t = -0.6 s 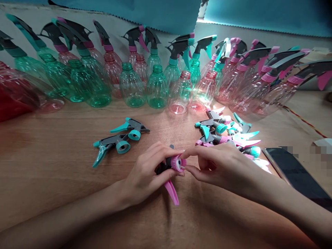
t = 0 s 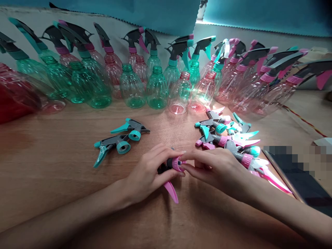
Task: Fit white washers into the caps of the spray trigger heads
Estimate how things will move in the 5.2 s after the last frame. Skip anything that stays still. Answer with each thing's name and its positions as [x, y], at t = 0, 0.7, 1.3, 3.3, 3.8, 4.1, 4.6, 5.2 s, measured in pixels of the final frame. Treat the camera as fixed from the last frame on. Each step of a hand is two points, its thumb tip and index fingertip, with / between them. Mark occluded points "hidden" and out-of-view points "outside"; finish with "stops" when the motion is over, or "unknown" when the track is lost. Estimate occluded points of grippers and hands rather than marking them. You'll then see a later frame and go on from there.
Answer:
pink and grey spray trigger head: [169, 168] [169, 170] [165, 185] [108, 171] stops
pink and grey spray trigger head: [213, 141] [213, 141] [213, 141] [191, 171] [177, 170] [172, 171] stops
white washer: [181, 164] [178, 168] [176, 172] hidden hidden hidden hidden hidden
left hand: [180, 172]/[184, 159] [183, 176]/[188, 160] [177, 183]/[181, 160] [201, 190]/[193, 188] [184, 173]/[190, 165] [183, 173]/[186, 160] [186, 178]/[185, 165] [181, 174]/[184, 163]
right hand: [185, 166]/[179, 164] [188, 168]/[182, 172] [188, 179]/[175, 179] [230, 155]/[227, 153] [196, 165]/[196, 167] [187, 170]/[193, 168] [184, 170]/[198, 167] [184, 174]/[194, 165]

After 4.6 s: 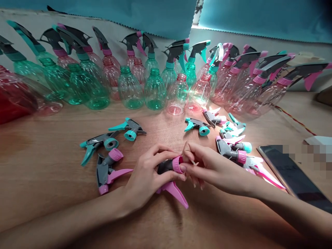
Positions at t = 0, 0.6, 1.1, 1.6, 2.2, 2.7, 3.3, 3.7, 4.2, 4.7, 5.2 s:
white washer: hidden hidden hidden [183, 159] [187, 149] [178, 163] [177, 163] [177, 163] [177, 163] [178, 164] [176, 165]
left hand: [184, 176]/[183, 164] [179, 173]/[181, 162] [177, 173]/[182, 163] [180, 169]/[180, 158] [179, 165]/[177, 152] [182, 173]/[179, 156] [182, 174]/[179, 158] [181, 172]/[180, 158] [181, 173]/[181, 160] [183, 174]/[182, 161] [180, 173]/[180, 159]
right hand: [181, 169]/[195, 165] [181, 172]/[191, 164] [187, 173]/[188, 169] [184, 166]/[188, 163] [190, 156]/[199, 157] [181, 162]/[186, 160] [191, 166]/[183, 162] [191, 172]/[180, 161] [186, 168]/[178, 161] [190, 168]/[181, 162] [185, 172]/[174, 167]

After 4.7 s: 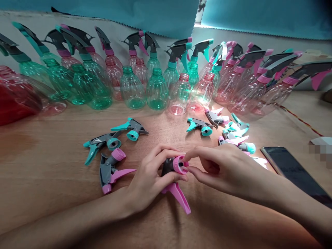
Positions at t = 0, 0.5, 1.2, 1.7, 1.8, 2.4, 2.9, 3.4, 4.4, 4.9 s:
pink and grey spray trigger head: [171, 169] [169, 170] [131, 161] [121, 158] stops
teal and grey spray trigger head: [198, 125] [198, 125] [198, 125] [198, 126] [194, 128] [188, 139] [191, 145] [198, 156] [192, 157] [179, 162]
black smartphone: [294, 174] [294, 174] [294, 174] [294, 174] [294, 174] [294, 174] [294, 174] [294, 174] [322, 178] [308, 173]
left hand: [185, 175]/[185, 161] [183, 174]/[182, 159] [142, 158]/[139, 150] [162, 157]/[160, 142] [181, 158]/[181, 144] [195, 153]/[202, 146] [197, 160]/[202, 153] [204, 169]/[209, 161] [199, 166]/[200, 161] [181, 166]/[181, 156]
right hand: [193, 169]/[184, 163] [188, 173]/[177, 168] [191, 161]/[186, 151] [196, 135]/[197, 123] [195, 138]/[191, 131] [265, 142]/[257, 132] [217, 133]/[212, 129] [297, 183]/[330, 151] [299, 185]/outside [209, 166]/[212, 148]

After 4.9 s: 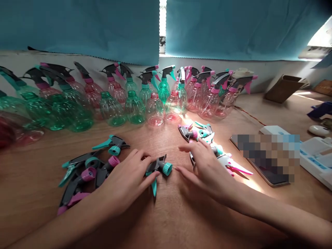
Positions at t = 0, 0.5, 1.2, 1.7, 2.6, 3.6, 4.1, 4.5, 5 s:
teal and grey spray trigger head: [158, 168] [158, 170] [155, 175] [154, 175] [155, 177] stops
white washer: hidden hidden [162, 168] [165, 168] [170, 169] [169, 167] [161, 167] [160, 168] [162, 170]
left hand: [158, 171]/[160, 162] [164, 167]/[168, 160] [158, 174]/[166, 159] [159, 174]/[166, 159] [161, 176]/[166, 160] [159, 175]/[165, 162] stops
right hand: [179, 166]/[178, 150] [170, 160]/[167, 154] [164, 172]/[171, 166] [167, 173]/[170, 166] [169, 163]/[171, 162] [171, 170]/[174, 166] [167, 163]/[164, 168] [169, 164]/[169, 167] [171, 170]/[167, 171]

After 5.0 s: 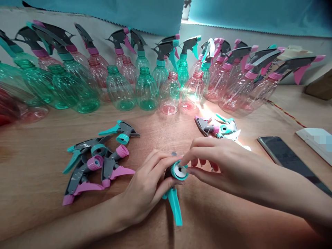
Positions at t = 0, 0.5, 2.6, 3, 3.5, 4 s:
teal and grey spray trigger head: [174, 178] [173, 178] [136, 155] [134, 145] stops
pink and grey spray trigger head: [205, 127] [205, 127] [205, 127] [205, 127] [205, 127] [219, 127]
left hand: [177, 176]/[185, 163] [178, 176]/[184, 161] [152, 149]/[158, 142] [187, 139]/[187, 136] [148, 141]/[157, 134] [216, 130]/[209, 127]
right hand: [192, 172]/[186, 172] [193, 176]/[184, 170] [205, 151]/[198, 143] [239, 132]/[228, 119] [235, 148]/[221, 130] unknown

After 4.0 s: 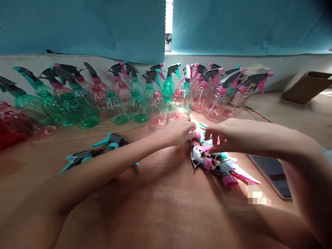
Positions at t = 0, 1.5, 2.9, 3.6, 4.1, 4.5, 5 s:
pink and grey spray trigger head: [193, 133] [157, 178] [154, 177] [153, 176] [157, 180] [158, 182] [158, 184]
white washer: hidden hidden [157, 174] [154, 173] [158, 179] [162, 184] [164, 187]
left hand: [196, 137]/[192, 135] [161, 177]/[164, 167] [161, 179]/[163, 162] [159, 177]/[163, 161] [160, 181]/[163, 169] [162, 185]/[165, 176] [164, 187]/[168, 177]

